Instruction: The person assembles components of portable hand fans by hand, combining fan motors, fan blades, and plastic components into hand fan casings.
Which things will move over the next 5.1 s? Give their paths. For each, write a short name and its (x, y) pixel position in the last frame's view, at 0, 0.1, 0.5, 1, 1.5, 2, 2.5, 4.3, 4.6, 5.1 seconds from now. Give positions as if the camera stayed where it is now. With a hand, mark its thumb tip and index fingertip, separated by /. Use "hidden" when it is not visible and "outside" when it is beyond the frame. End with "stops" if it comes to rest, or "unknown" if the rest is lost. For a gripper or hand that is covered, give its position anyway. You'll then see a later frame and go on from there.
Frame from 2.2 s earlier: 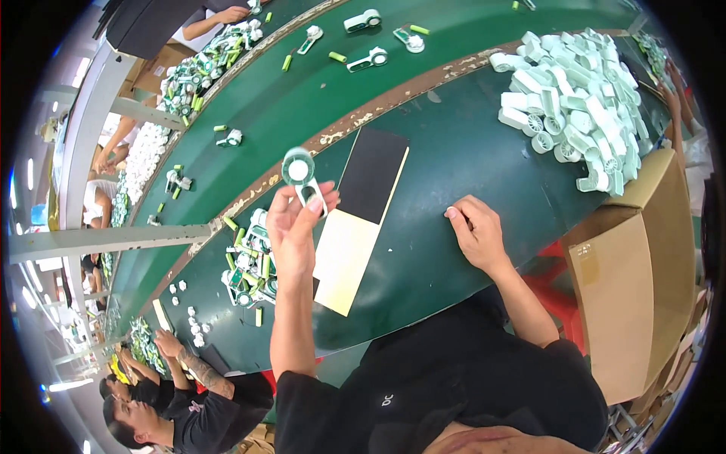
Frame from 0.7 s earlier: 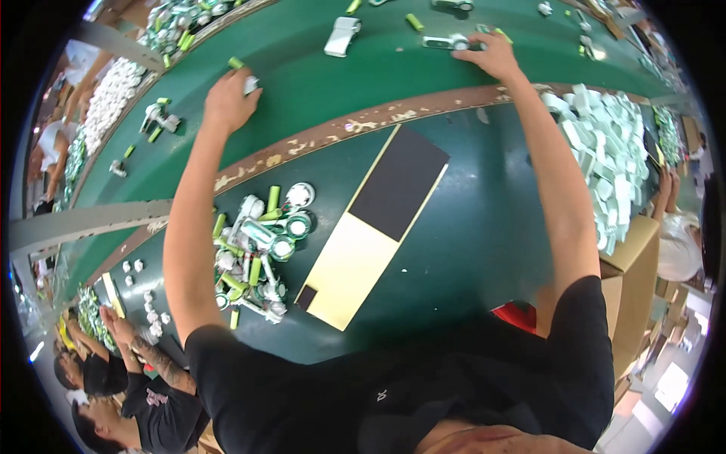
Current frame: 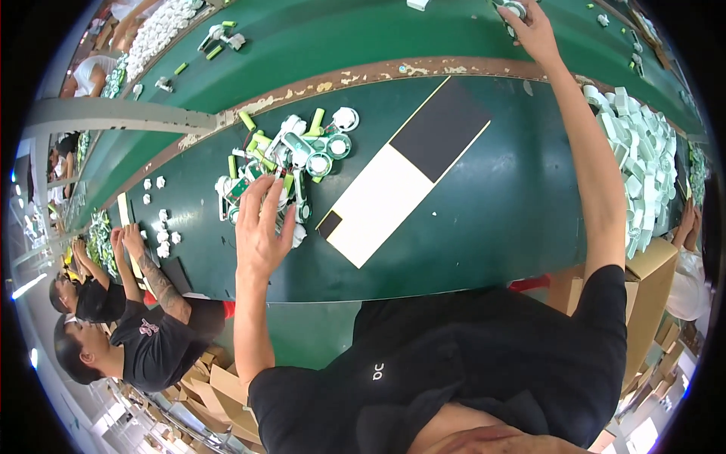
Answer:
fan motor assembly with green battery: (512, 14) (489, 20) (280, 158) (554, 222) (587, 248) (579, 233) (584, 243) (542, 259) (377, 157) (327, 160)
mint fan casing with grille: hidden hidden hidden hidden (595, 131) (493, 156) (461, 174) (477, 202) (334, 163) (288, 163)
left hand: (289, 208)/(280, 180) (291, 208)/(284, 181) (270, 213)/(258, 194) (451, 155)/(468, 129) (584, 163)/(592, 156) (491, 137)/(517, 143) (455, 157)/(475, 159) (477, 211)/(485, 175) (336, 182)/(349, 133) (292, 184)/(293, 137)
right hand: (501, 12)/(507, 6) (479, 22)/(483, 10) (282, 178)/(273, 141) (496, 210)/(516, 180) (554, 232)/(574, 229) (566, 221)/(564, 211) (560, 240)/(566, 219) (531, 234)/(537, 209) (420, 225)/(417, 206) (340, 224)/(340, 211)

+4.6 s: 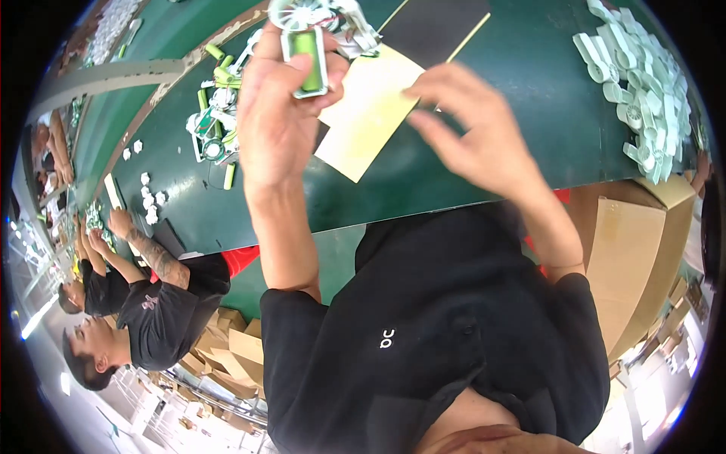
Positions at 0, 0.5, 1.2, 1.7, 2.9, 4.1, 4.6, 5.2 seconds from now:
fan motor assembly with green battery: (354, 25) (299, 44) (378, 62) hidden hidden (510, 103) hidden hidden
mint fan casing with grille: (302, 43) (250, 65) (345, 74) (441, 79) (455, 84) (476, 101) (475, 93) (471, 91)
small black foam pad: (320, 134) (316, 136) (422, 141) (463, 106) (477, 102) (513, 60) (503, 125) (494, 123)
left hand: (304, 60)/(318, 14) (256, 86)/(254, 37) (337, 106)/(328, 35) (440, 114)/(407, 37) (454, 120)/(431, 42) (471, 121)/(461, 52) (462, 121)/(456, 49) (458, 131)/(456, 52)
right hand: (423, 116)/(416, 93) (328, 141)/(327, 126) (426, 152)/(432, 135) (474, 108)/(478, 107) (493, 103)/(499, 98) (507, 95)/(521, 65) (517, 130)/(518, 122) (524, 131)/(519, 130)

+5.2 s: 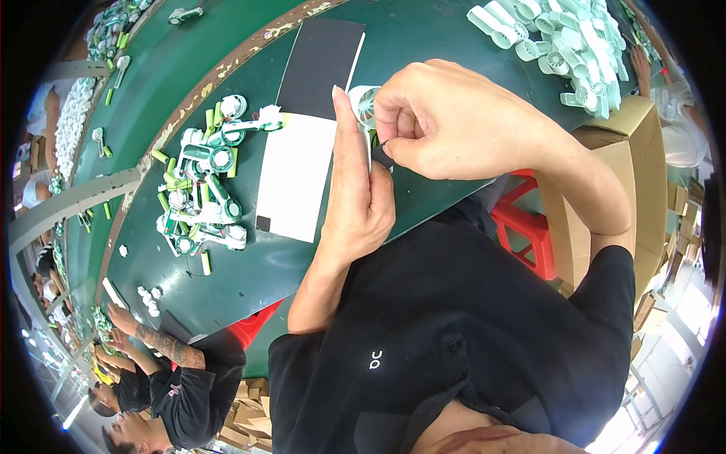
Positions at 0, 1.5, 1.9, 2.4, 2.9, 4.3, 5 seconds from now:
mint fan casing with grille: (368, 125) (353, 118) (365, 118) (363, 122) (350, 119) (377, 132) (368, 138)
small black foam pad: (382, 154) (361, 149) (374, 137) (376, 141) (358, 134) (377, 146) (369, 152)
left hand: (371, 167)/(339, 96) (376, 156)/(326, 99) (380, 154)/(330, 92) (380, 162)/(331, 95) (364, 142)/(320, 101) (381, 152)/(341, 90) (366, 145)/(340, 94)
right hand: (420, 146)/(418, 145) (387, 144)/(384, 142) (390, 128)/(387, 123) (386, 134)/(389, 133) (372, 129)/(369, 126) (418, 109)/(398, 114) (434, 121)/(412, 90)

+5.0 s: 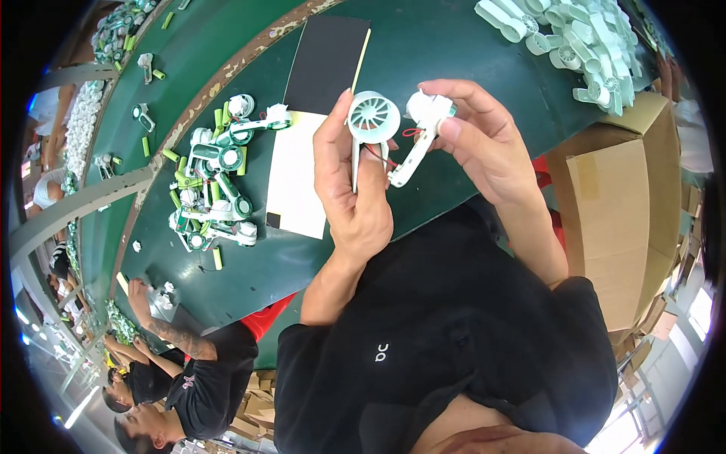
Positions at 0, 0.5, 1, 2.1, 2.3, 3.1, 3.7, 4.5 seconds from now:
fan motor assembly with green battery: (421, 132) (451, 106) (415, 127) (421, 134) (421, 136) (462, 196) (491, 205) (383, 236)
mint fan casing with grille: (372, 138) (378, 134) (380, 126) (386, 130) (388, 129) (444, 183) (478, 192) (375, 235)
left hand: (371, 145)/(344, 95) (368, 162)/(349, 88) (388, 145)/(353, 86) (402, 154)/(373, 81) (409, 154)/(371, 78) (439, 224)/(421, 153) (474, 231)/(462, 173) (402, 241)/(381, 212)
right hand: (438, 120)/(417, 89) (462, 114)/(474, 58) (424, 150)/(431, 103) (433, 142)/(423, 94) (432, 141)/(420, 94) (483, 129)/(467, 139) (530, 145)/(509, 152) (334, 239)/(376, 213)

